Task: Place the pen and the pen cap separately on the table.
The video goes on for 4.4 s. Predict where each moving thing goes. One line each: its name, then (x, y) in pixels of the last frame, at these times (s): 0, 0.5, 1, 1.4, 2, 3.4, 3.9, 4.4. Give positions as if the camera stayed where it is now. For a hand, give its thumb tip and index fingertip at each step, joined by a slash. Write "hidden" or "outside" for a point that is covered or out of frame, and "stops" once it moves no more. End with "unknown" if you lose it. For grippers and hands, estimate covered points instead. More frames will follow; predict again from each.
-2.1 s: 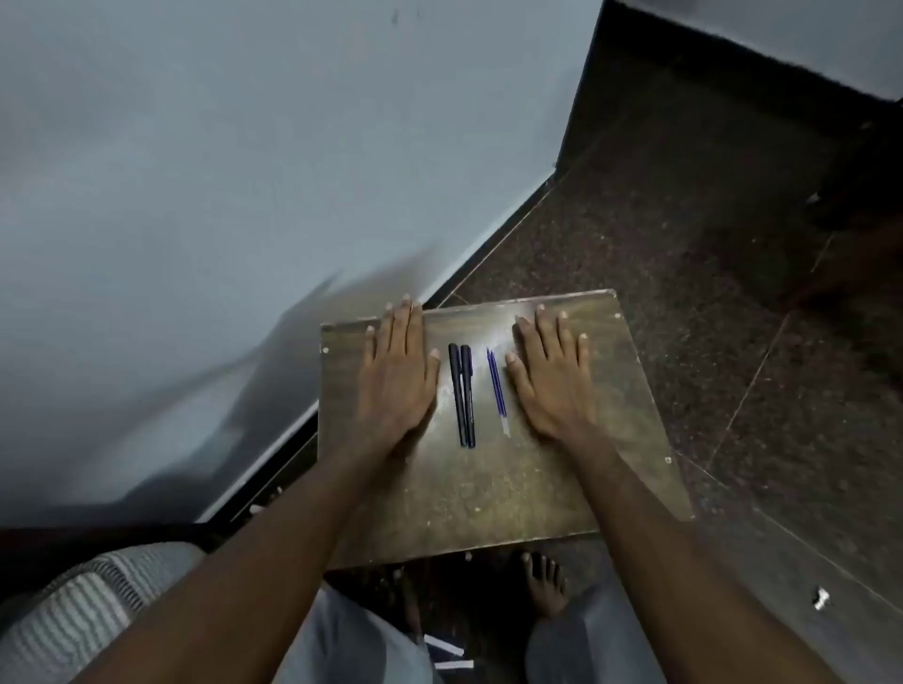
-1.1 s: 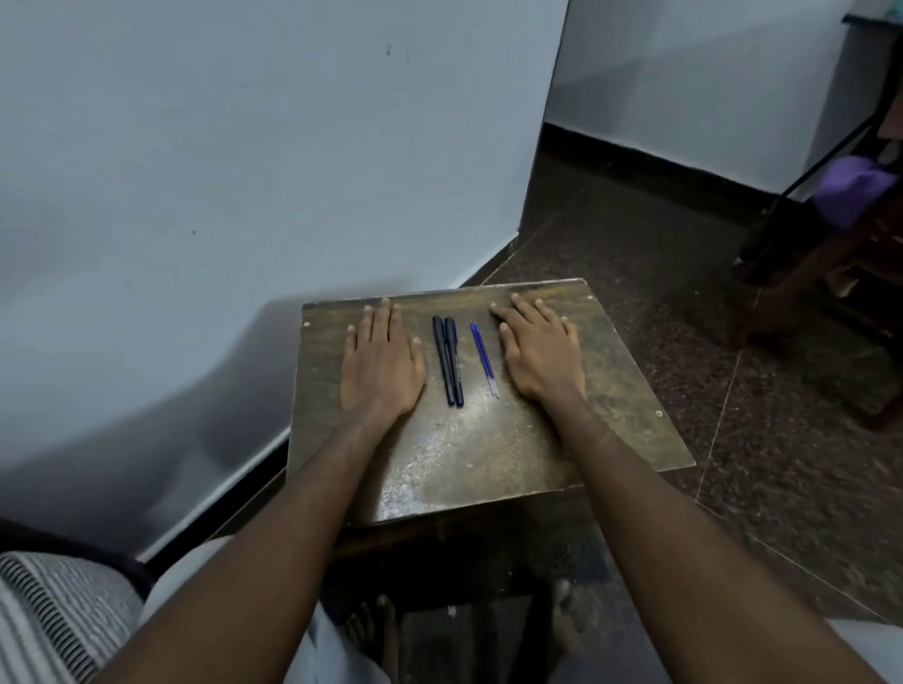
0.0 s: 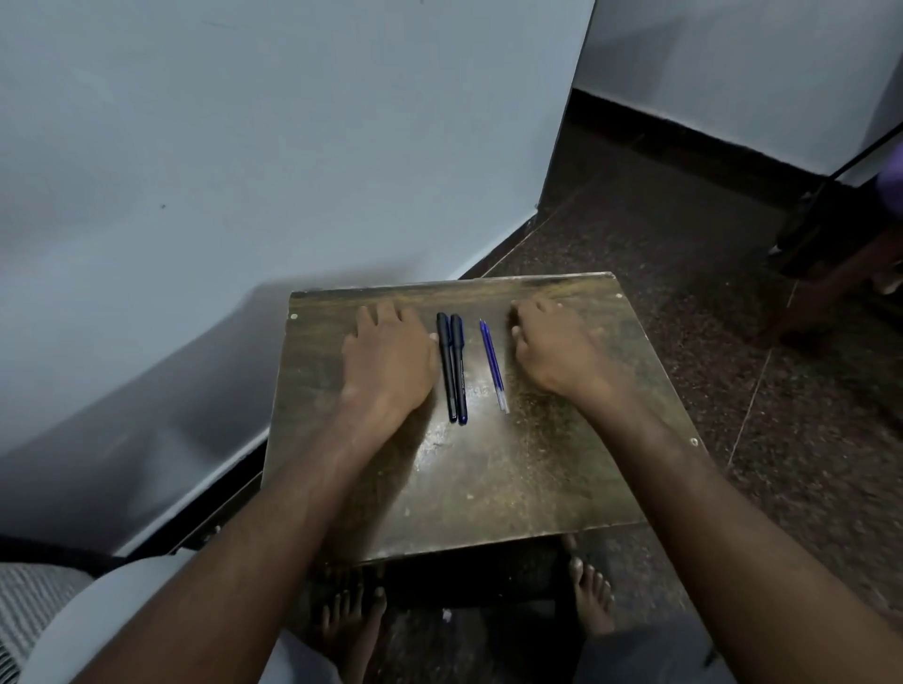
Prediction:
black pen barrel: (449, 382) (449, 382) (447, 386) (426, 398) (452, 367) (496, 377) (483, 378) (479, 382)
black pen cap with blue clip: (442, 329) (442, 329) (435, 334) (423, 339) (449, 305) (416, 333) hidden hidden
left hand: (429, 336)/(399, 322) (452, 345)/(449, 300) (444, 339)/(443, 316) (433, 349)/(415, 329) (451, 322)/(453, 330) (427, 322)/(412, 332) (459, 299)/(484, 309) (460, 302)/(480, 300)
right hand: (518, 326)/(520, 312) (467, 365)/(466, 352) (464, 367)/(474, 368) (459, 372)/(474, 378) (458, 329)/(455, 357) (485, 336)/(463, 344) (482, 337)/(457, 342) (471, 355)/(456, 355)

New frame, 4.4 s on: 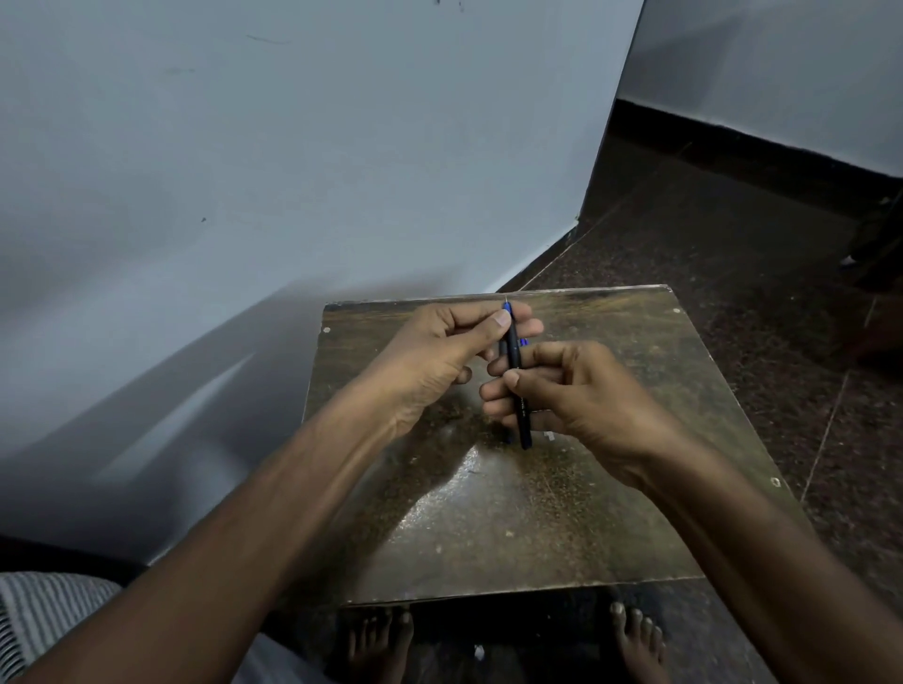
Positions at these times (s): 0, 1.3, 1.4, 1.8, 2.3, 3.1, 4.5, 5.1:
black pen barrel: (521, 403) (517, 410) (526, 404) (523, 412) (517, 421) (525, 426) (532, 414) (539, 427)
blue and black pen tip section: (509, 324) (511, 330) (518, 326) (512, 330) (496, 326) (435, 360) (468, 348) (468, 348)
blue ink refill: hidden hidden hidden hidden (505, 358) (498, 357) (509, 346) (463, 323)
left hand: (499, 315)/(522, 313) (535, 304)/(517, 322) (524, 317)/(530, 317) (516, 326)/(520, 322) (517, 323)/(504, 319) (451, 335)/(427, 342) (474, 301)/(486, 308) (445, 289)/(447, 294)
right hand: (511, 374)/(495, 373) (487, 384)/(516, 381) (492, 378)/(523, 377) (489, 387)/(522, 385) (480, 405)/(515, 396) (485, 412)/(516, 401) (496, 392)/(523, 388) (506, 407)/(521, 405)

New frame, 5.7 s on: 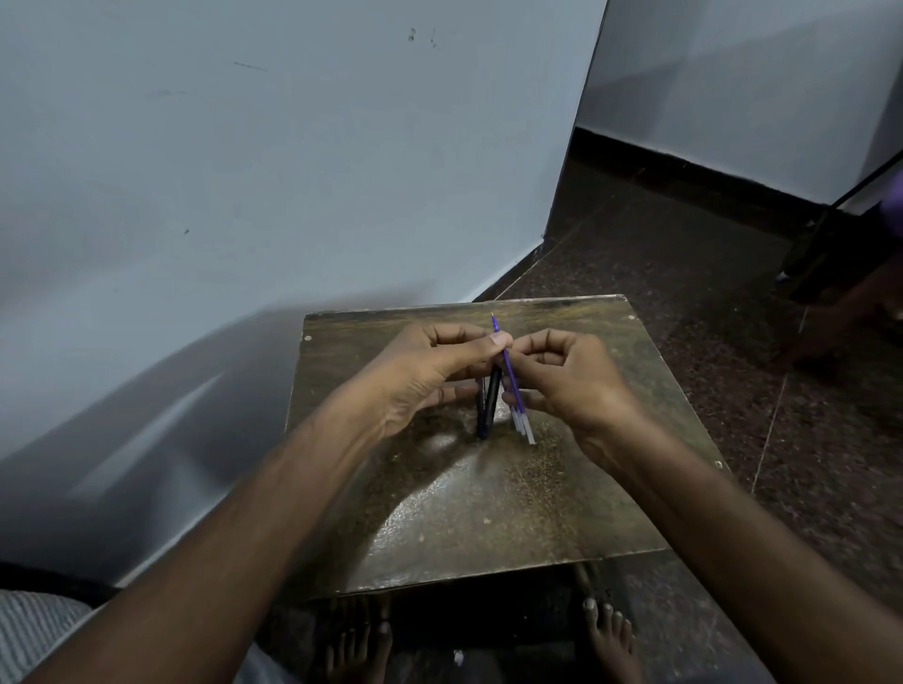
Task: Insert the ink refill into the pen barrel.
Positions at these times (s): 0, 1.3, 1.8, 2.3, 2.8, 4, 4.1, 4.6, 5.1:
black pen barrel: (491, 395) (465, 355) (460, 352) (457, 349) (462, 356) (437, 328) (425, 317) (420, 328) (418, 328)
blue ink refill: (514, 381) (590, 385) (594, 399) (598, 415) stops
blue ink refill: (499, 352) (499, 352) (499, 352) (499, 352) (535, 385) (458, 274) (441, 259) (435, 269) (432, 269)
left hand: (502, 343)/(504, 346) (477, 334)/(465, 325) (472, 330)/(458, 318) (471, 326)/(455, 315) (478, 337)/(464, 319) (452, 316)/(452, 302) (438, 303)/(435, 291) (436, 312)/(432, 309) (435, 312)/(432, 307)
right hand: (500, 358)/(509, 360) (577, 373)/(592, 378) (515, 376)/(533, 380) (539, 362)/(553, 372) (530, 375)/(548, 388) (484, 319)/(483, 312) (474, 345)/(479, 315) (434, 367)/(433, 325) (426, 359)/(443, 332)

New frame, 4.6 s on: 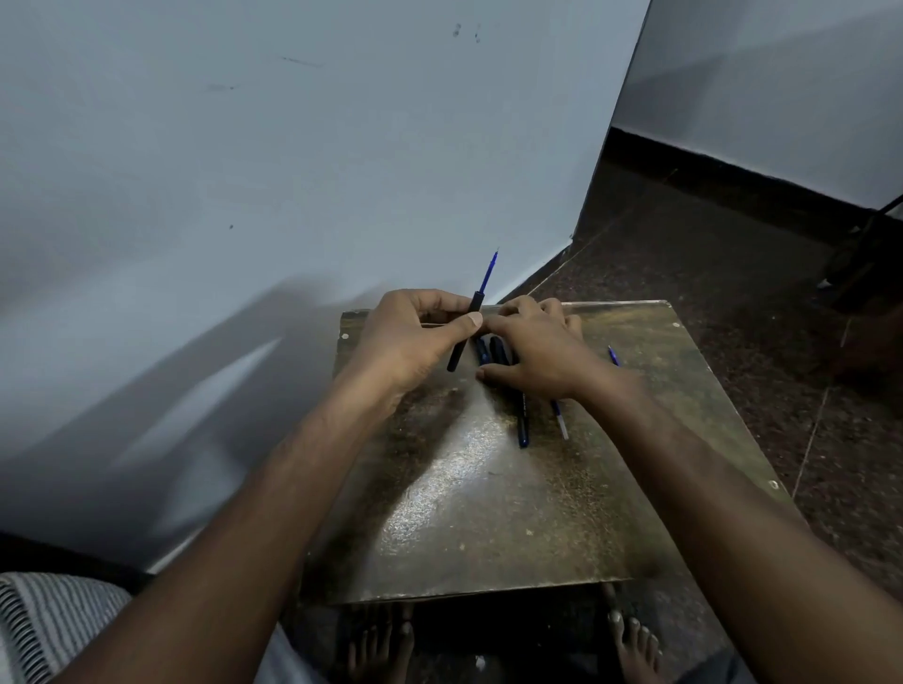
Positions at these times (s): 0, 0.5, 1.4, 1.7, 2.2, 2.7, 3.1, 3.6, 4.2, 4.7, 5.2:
black pen barrel: (466, 331) (463, 331) (470, 340) (487, 356) (489, 361) (487, 361) (492, 358) (492, 360) (501, 366) stops
blue and black pen tip section: (481, 350) (480, 346) (540, 270) (566, 262) (561, 270) (558, 275) (527, 298) (523, 301) (531, 307) (535, 316) (530, 317)
blue ink refill: (488, 272) (481, 271) (494, 277) (532, 298) (542, 309) (537, 310) hidden hidden hidden hidden hidden
left hand: (482, 316)/(479, 313) (480, 315)/(479, 310) (486, 319)/(484, 317) (508, 342)/(511, 334) (507, 350)/(509, 344) (506, 347)/(506, 341) (508, 342)/(509, 335) (510, 341)/(508, 332) (518, 350)/(517, 343) stops
right hand: (474, 371)/(472, 327) (466, 362)/(482, 335) (526, 277)/(528, 272) (561, 261)/(555, 251) (558, 272)/(549, 259) (556, 275)/(546, 262) (521, 303)/(519, 307) (535, 284)/(515, 293) (541, 280)/(522, 291) (539, 296)/(542, 311) (539, 294)/(518, 301)

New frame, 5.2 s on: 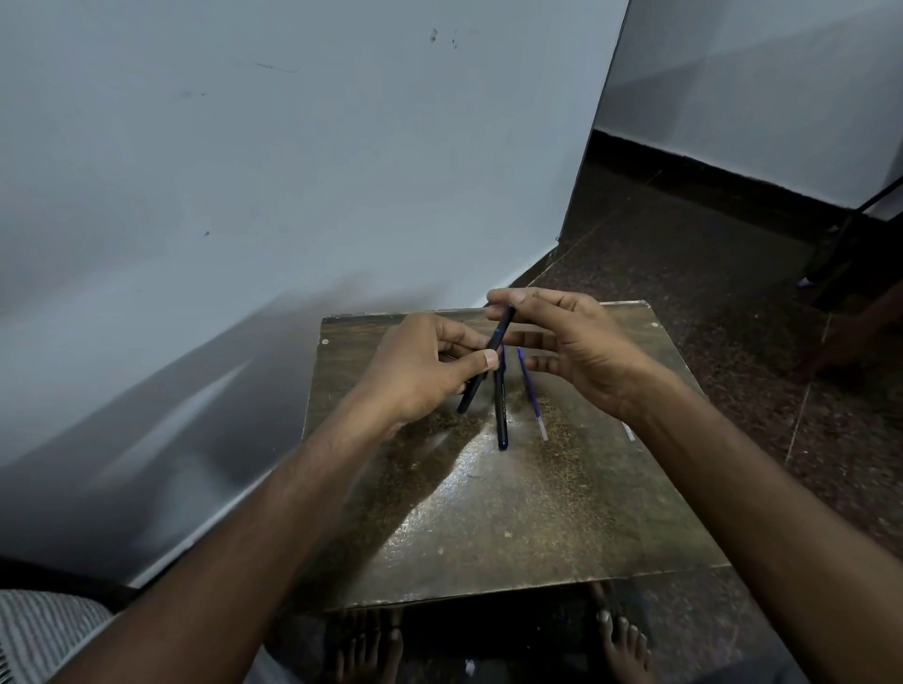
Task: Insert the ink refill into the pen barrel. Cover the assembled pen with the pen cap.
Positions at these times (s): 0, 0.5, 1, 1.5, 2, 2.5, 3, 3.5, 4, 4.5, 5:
black pen barrel: (480, 374) (477, 372) (458, 366) (400, 349) (415, 347) (445, 360) (454, 368) (459, 372) (440, 411) (496, 415) (524, 427)
black pen cap with blue clip: (481, 365) (481, 365) (481, 365) (476, 359) (526, 266) (520, 280) (493, 299) (480, 299) (455, 357) (486, 357) (506, 357)
blue and black pen tip section: (505, 319) (503, 311) (479, 308) (452, 290) (474, 302) (489, 319) hidden hidden hidden hidden hidden
black pen barrel: (501, 410) (501, 410) (501, 410) (501, 410) (501, 410) (501, 410) (501, 410) (501, 410) (500, 409) (547, 373) (546, 371)
black pen cap with blue clip: (501, 358) (501, 358) (501, 358) (501, 358) (501, 358) (501, 358) (501, 358) (501, 358) (495, 355) (535, 316) (516, 312)
left hand: (495, 357)/(495, 351) (488, 352)/(487, 351) (468, 345)/(466, 344) (443, 328)/(434, 329) (456, 338)/(450, 333) (470, 352)/(467, 345) (486, 342)/(489, 354) (482, 341)/(485, 351) (461, 383)/(447, 389) (507, 389)/(483, 389) (487, 353)/(479, 366)
right hand: (513, 296)/(493, 303) (505, 300)/(491, 306) (472, 295)/(473, 307) (463, 369)/(457, 334) (506, 292)/(517, 264) (513, 288)/(511, 284) (488, 294)/(505, 285) (485, 292)/(485, 280) (484, 377)/(510, 374) (535, 342)/(546, 334) (529, 333)/(526, 342)

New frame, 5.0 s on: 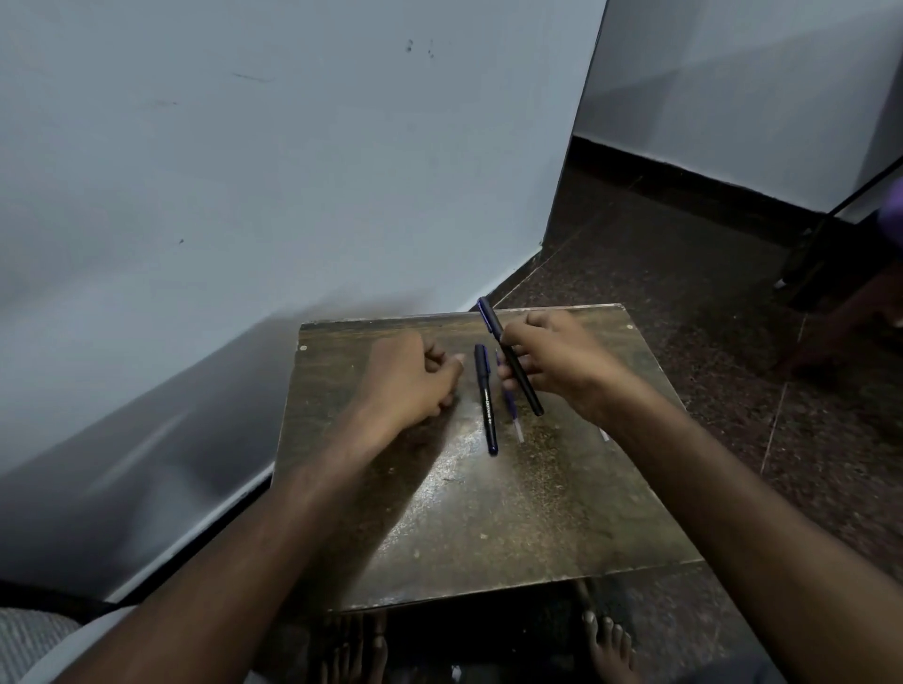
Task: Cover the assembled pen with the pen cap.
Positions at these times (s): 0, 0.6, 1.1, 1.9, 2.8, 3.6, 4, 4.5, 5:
black pen barrel: (519, 374) (485, 366) (509, 378) (480, 381) (477, 386) (480, 390) (480, 396) (492, 413) (492, 407)
black pen cap with blue clip: (490, 316) (452, 313) (420, 343) hidden (429, 378) stops
blue and black pen tip section: hidden hidden (482, 346) (460, 319) (458, 317) (467, 317) (471, 322) (396, 284) (430, 298)
blue ink refill: hidden hidden hidden hidden hidden hidden hidden (441, 337) (455, 355)
left hand: (464, 356)/(456, 370) (455, 299)/(465, 308) (434, 323)/(412, 326) (457, 319)/(479, 325) (471, 306)/(474, 311) (469, 311)/(477, 312) (472, 319)/(476, 318) (397, 275)/(394, 288) (432, 291)/(431, 301)
right hand: (504, 336)/(501, 346) (465, 325)/(451, 350) (500, 358)/(497, 383) (476, 351)/(449, 361) (458, 366)/(458, 359) (451, 371)/(471, 368) (449, 376)/(476, 374) (459, 409)/(486, 396) (459, 398)/(467, 373)

